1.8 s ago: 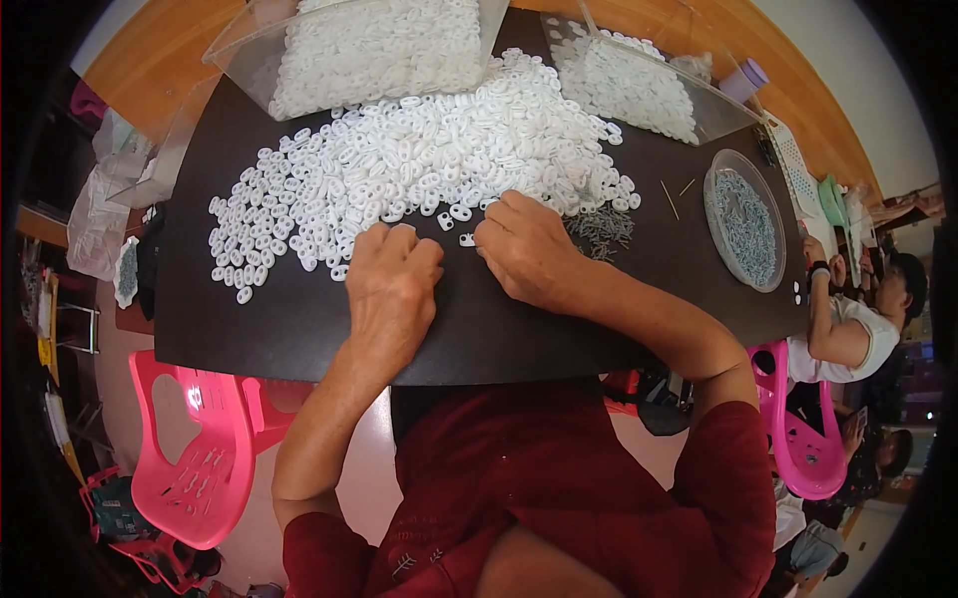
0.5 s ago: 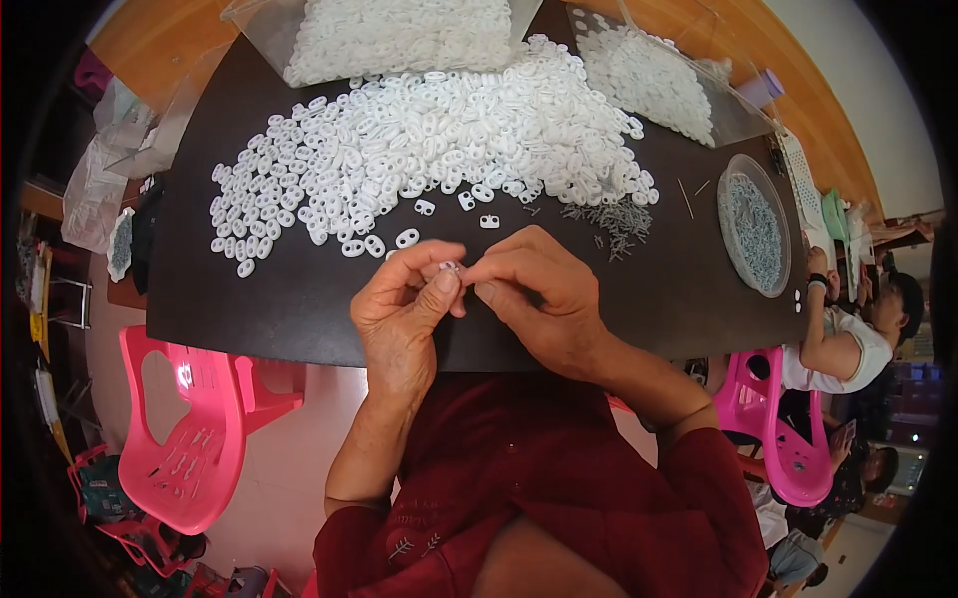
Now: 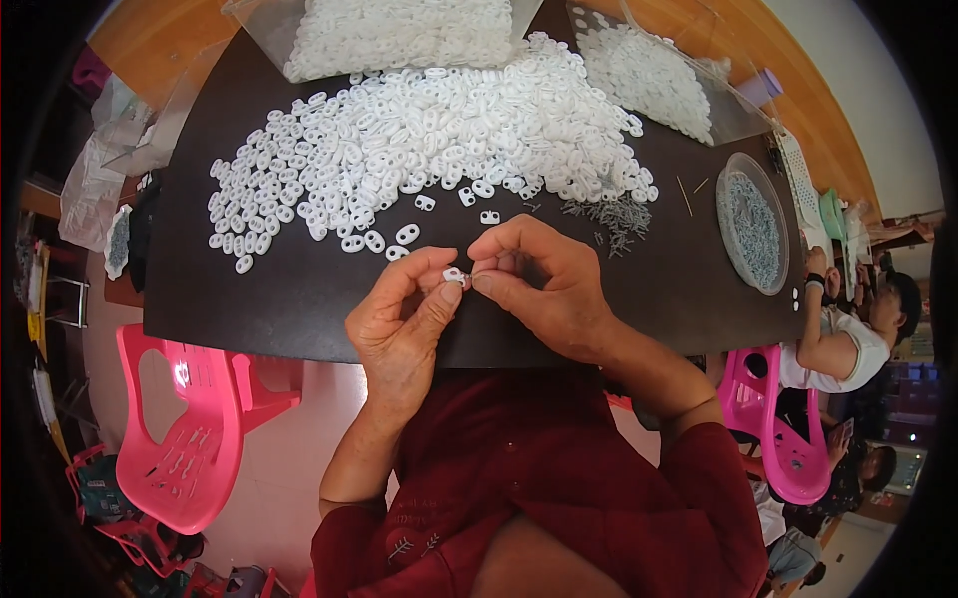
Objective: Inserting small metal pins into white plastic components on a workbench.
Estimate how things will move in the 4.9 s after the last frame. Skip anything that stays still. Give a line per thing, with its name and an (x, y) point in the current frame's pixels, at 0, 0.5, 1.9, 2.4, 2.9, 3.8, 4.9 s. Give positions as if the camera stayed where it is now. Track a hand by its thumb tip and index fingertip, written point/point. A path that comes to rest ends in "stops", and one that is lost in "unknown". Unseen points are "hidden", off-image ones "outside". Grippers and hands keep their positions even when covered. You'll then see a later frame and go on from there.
white plastic two-hole insert: (455, 277) (456, 285) (441, 276) (444, 277) (441, 276) (429, 262) (459, 285)
white oval two-hole plastic shell: (482, 188) (482, 188) (482, 188) (482, 188) (482, 188) (480, 213) (468, 267)
small metal pin: (469, 278) hidden hidden hidden (451, 273) (443, 258) (467, 277)
left hand: (459, 285)/(446, 253) (453, 290)/(444, 259) (444, 282)/(427, 250) (443, 281)/(427, 252) (443, 284)/(435, 259) (430, 265)/(427, 238) (457, 287)/(458, 261)
right hand: (483, 279)/(477, 253) (476, 284)/(472, 260) (460, 275)/(459, 267) (463, 277)/(460, 271) (467, 273)/(463, 265) (494, 215)/(483, 207) (477, 262)/(468, 247)

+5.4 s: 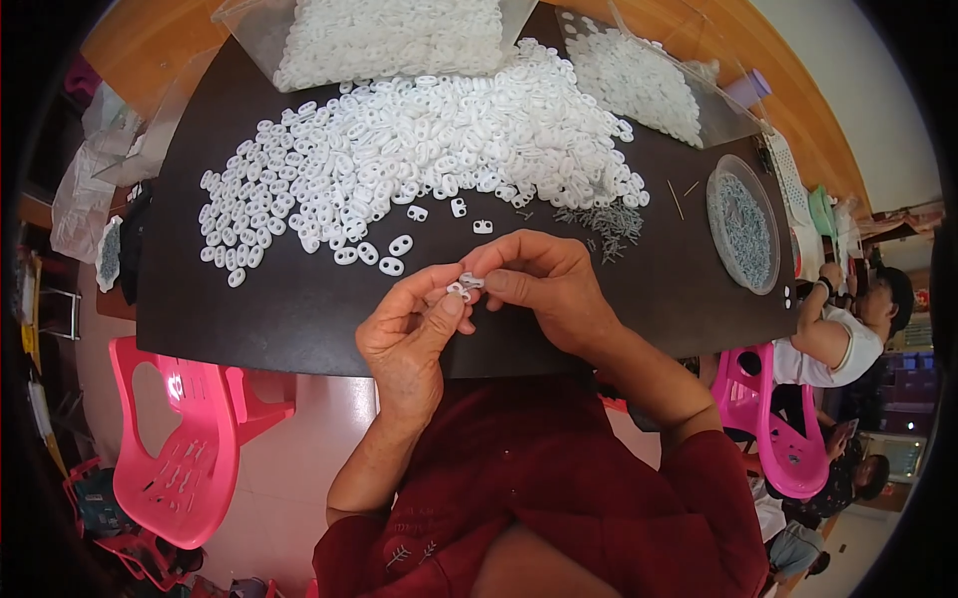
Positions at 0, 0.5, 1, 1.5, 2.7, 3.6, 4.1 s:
left hand: (457, 295)/(455, 265) (459, 300)/(457, 283) (464, 304)/(456, 279) (460, 304)/(441, 266) (456, 303)/(436, 265) (454, 288)/(448, 260) (458, 297)/(458, 266)
right hand: (487, 282)/(480, 269) (492, 284)/(487, 263) (489, 275)/(487, 254) (485, 265)/(481, 254) (472, 273)/(473, 261) (474, 302)/(474, 266) (482, 302)/(480, 269)

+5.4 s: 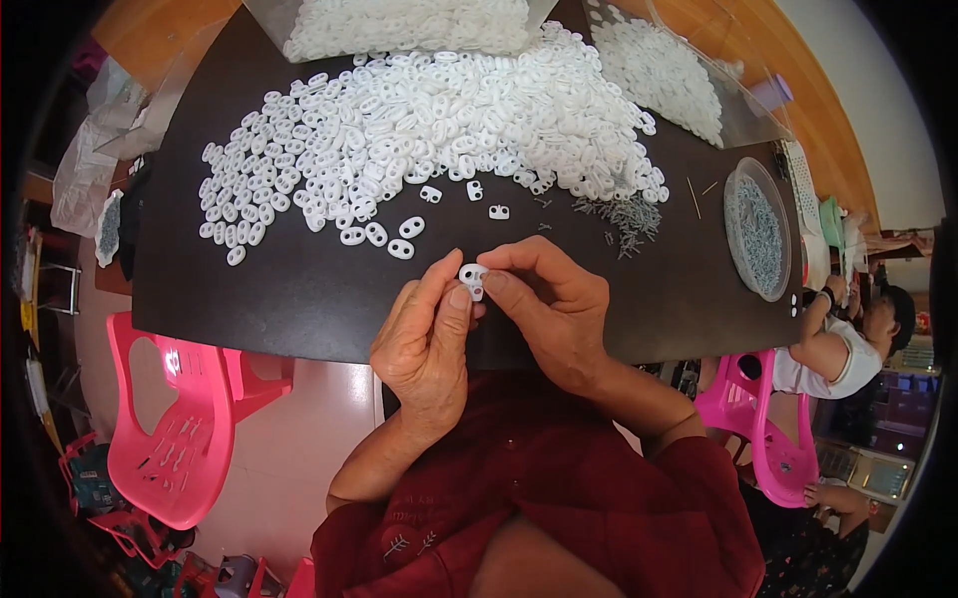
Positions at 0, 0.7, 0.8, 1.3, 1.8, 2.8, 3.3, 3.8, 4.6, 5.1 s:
white oval two-hole plastic shell: (473, 275) (467, 282) (468, 282) (464, 284) (462, 285) (470, 281) (477, 287) (473, 293) (474, 289) (465, 293)
left hand: (463, 287)/(455, 251) (453, 289)/(452, 260) (453, 289)/(452, 260) (450, 296)/(448, 263) (452, 298)/(448, 267) (460, 296)/(461, 260) (466, 300)/(468, 268) (457, 303)/(461, 272) (462, 305)/(461, 267) (452, 312)/(449, 276)
right hand: (491, 280)/(487, 266) (477, 305)/(478, 269) (478, 305)/(479, 269) (482, 303)/(479, 271) (474, 311)/(473, 276) (476, 302)/(478, 272) (483, 303)/(486, 275) (477, 312)/(482, 277) (478, 307)/(485, 270) (467, 316)/(477, 273)

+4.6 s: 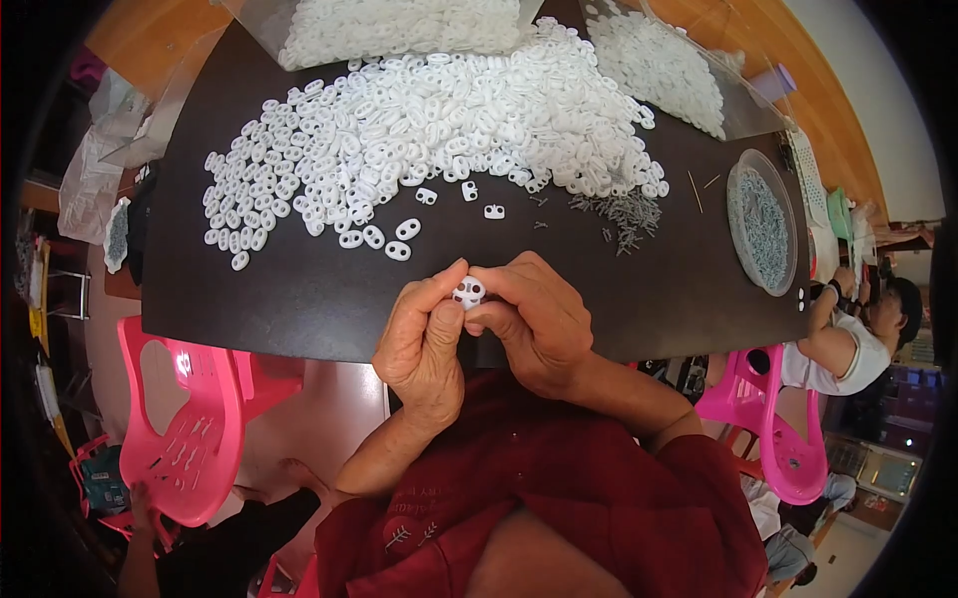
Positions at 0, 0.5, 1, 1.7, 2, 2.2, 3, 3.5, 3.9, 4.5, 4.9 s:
white plastic two-hole insert: (470, 300) (463, 306) (462, 308) (460, 311) (459, 310) (461, 310) (462, 309) (460, 312) (463, 311) (481, 280) hidden
left hand: (457, 305)/(456, 267) (447, 312)/(444, 276) (446, 317)/(440, 279) (445, 323)/(437, 284) (445, 321)/(438, 283) (446, 320)/(441, 283) (446, 315)/(444, 284) (448, 318)/(444, 289) (449, 315)/(448, 289) (458, 296)/(432, 244) (473, 295)/(465, 260)
right hand: (473, 307)/(478, 270) (462, 315)/(470, 274) (459, 323)/(467, 274) (456, 329)/(463, 280) (457, 324)/(464, 279) (457, 323)/(466, 279) (457, 321)/(470, 281) (456, 320)/(468, 284) (459, 315)/(471, 286) (500, 276)/(506, 258) (768, 26)/(771, 22)

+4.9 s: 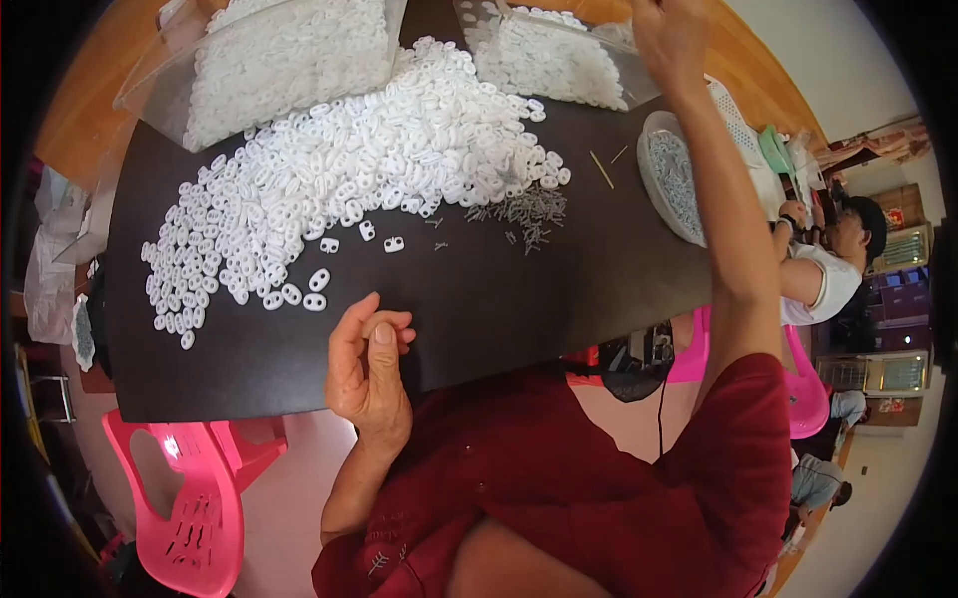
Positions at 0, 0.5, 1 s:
right hand: outside (455, 244)/(447, 230) (446, 242)/(443, 238)

